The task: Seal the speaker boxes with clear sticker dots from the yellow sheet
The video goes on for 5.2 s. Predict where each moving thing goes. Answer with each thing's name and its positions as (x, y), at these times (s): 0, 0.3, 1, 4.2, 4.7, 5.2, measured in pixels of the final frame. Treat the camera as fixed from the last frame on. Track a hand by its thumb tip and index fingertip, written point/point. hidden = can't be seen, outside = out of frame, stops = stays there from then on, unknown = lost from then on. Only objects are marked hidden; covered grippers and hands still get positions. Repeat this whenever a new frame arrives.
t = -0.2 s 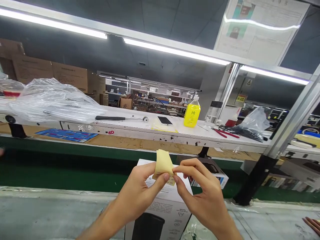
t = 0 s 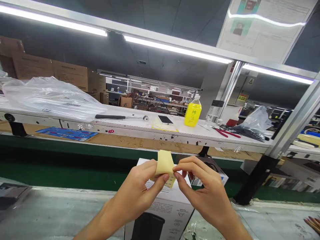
white speaker box: (211, 169) (211, 169) (211, 169) (152, 197) (161, 190) (163, 181)
yellow sticker sheet: (166, 167) (160, 165) (110, 161) (145, 165) (137, 161) (128, 174)
left hand: (167, 175)/(170, 181) (161, 173)/(167, 174) (114, 166)/(118, 166) (147, 167)/(147, 165) (140, 161)/(139, 157) (131, 175)/(133, 173)
right hand: (178, 172)/(174, 172) (172, 169)/(169, 171) (141, 179)/(139, 182) (195, 192)/(192, 188) (186, 178)/(182, 166) (197, 193)/(191, 173)

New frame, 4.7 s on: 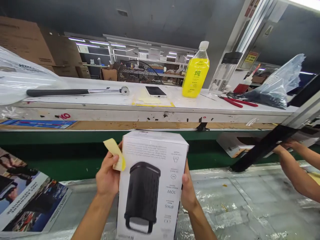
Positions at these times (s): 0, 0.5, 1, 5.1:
white speaker box: (151, 187) (155, 180) (47, 191) (47, 191)
yellow sticker sheet: (115, 154) (84, 191) (155, 192) hidden
left hand: (119, 154)/(120, 148) (88, 193)/(97, 184) (141, 213)/(152, 194) unknown
right hand: (185, 170)/(180, 150) (203, 201)/(193, 164) (168, 191)/(190, 189) (171, 156)/(170, 150)

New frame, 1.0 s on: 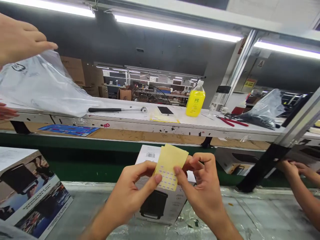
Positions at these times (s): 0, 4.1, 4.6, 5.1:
white speaker box: hidden (226, 154) (224, 156) (190, 160)
right hand: (176, 167)/(188, 164) (176, 166)/(175, 161) (207, 162)/(214, 157) (190, 173)/(191, 164)

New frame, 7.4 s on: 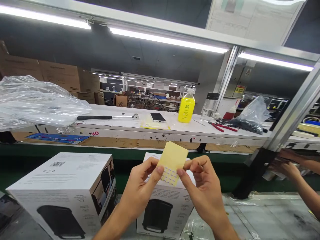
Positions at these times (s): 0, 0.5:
yellow sticker sheet: (171, 163) (174, 156)
right hand: (179, 169)/(189, 173) (176, 163)/(172, 161)

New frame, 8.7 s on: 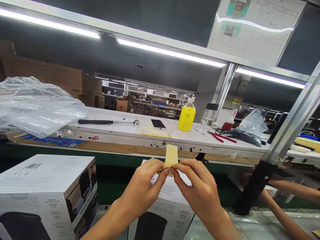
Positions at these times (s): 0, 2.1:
white speaker box: (160, 208) (146, 187)
left hand: (167, 170)/(169, 176) (64, 213)/(73, 210)
right hand: (176, 168)/(174, 168) (145, 173)/(138, 168)

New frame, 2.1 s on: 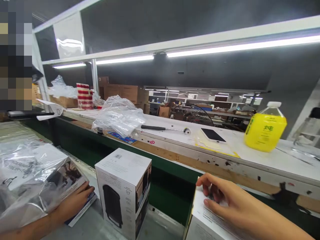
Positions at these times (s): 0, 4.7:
white speaker box: (215, 220) outside

